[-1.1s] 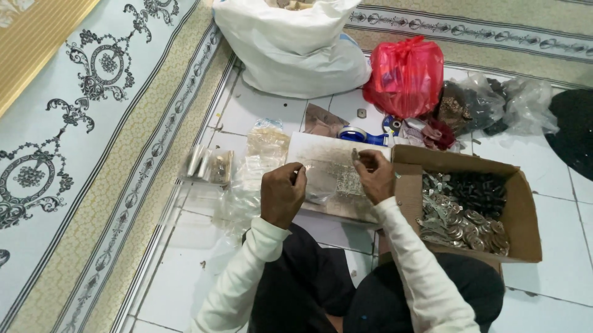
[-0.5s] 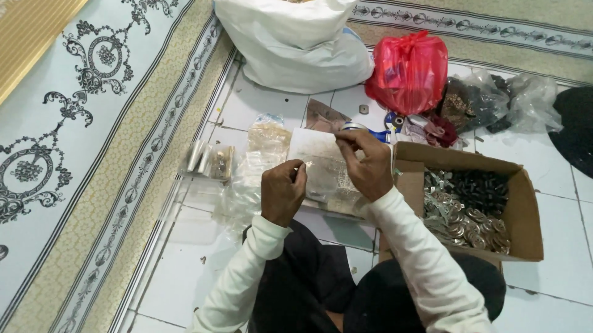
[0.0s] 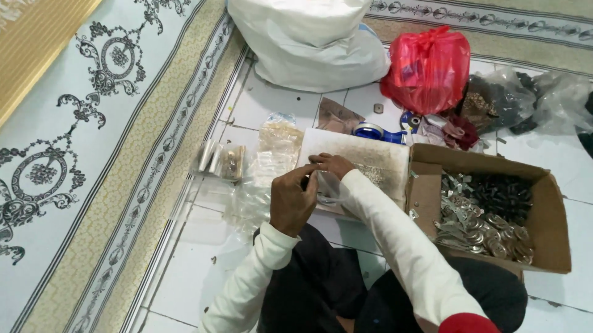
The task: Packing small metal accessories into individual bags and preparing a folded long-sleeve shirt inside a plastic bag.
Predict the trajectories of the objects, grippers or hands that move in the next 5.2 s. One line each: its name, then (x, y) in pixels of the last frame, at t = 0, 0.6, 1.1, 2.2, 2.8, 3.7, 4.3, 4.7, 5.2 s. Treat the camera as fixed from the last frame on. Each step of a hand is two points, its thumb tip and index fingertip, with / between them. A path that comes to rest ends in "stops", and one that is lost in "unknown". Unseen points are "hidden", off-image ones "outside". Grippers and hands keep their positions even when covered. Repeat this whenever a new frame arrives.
clear plastic bag: (327, 188) (332, 190) (337, 186) (345, 185) (355, 177) (357, 191) (357, 181) stops
left hand: (314, 174)/(321, 169) (315, 174)/(318, 174) (319, 172)/(322, 171) (325, 168)/(326, 165) (344, 145)/(346, 141) (334, 204)/(333, 198) (327, 210)/(343, 202) (324, 217)/(348, 203) (333, 209)/(343, 201)
right hand: (323, 172)/(310, 167) (330, 177)/(326, 169) (351, 165)/(349, 161) (359, 190)/(366, 185) (375, 161)/(380, 153) (376, 192)/(374, 174) (383, 228)/(363, 197) (371, 226)/(357, 198) (377, 212)/(365, 201)

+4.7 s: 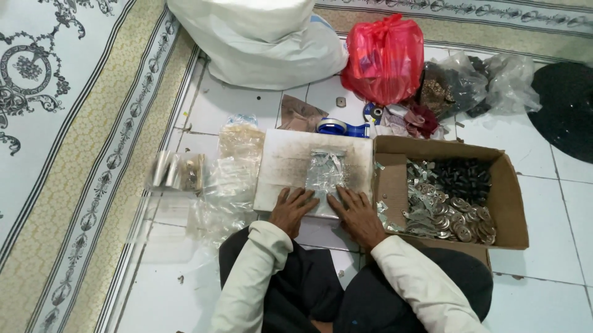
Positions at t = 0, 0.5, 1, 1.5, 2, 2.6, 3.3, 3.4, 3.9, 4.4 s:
left hand: (296, 218)/(318, 201) (304, 209)/(314, 200) (311, 192)/(307, 193) (308, 195)/(304, 191) (314, 202)/(316, 194) (312, 204)/(312, 200) (312, 197)/(314, 192) (311, 198)/(313, 193) (311, 205)/(315, 200) (314, 199)/(315, 195)
right hand: (344, 222)/(326, 196) (347, 208)/(335, 198) (337, 196)/(344, 183) (331, 196)/(343, 172) (330, 204)/(331, 195) (332, 205)/(335, 202) (335, 198)/(336, 193) (336, 198)/(336, 193) (335, 204)/(332, 199) (335, 200)/(331, 196)

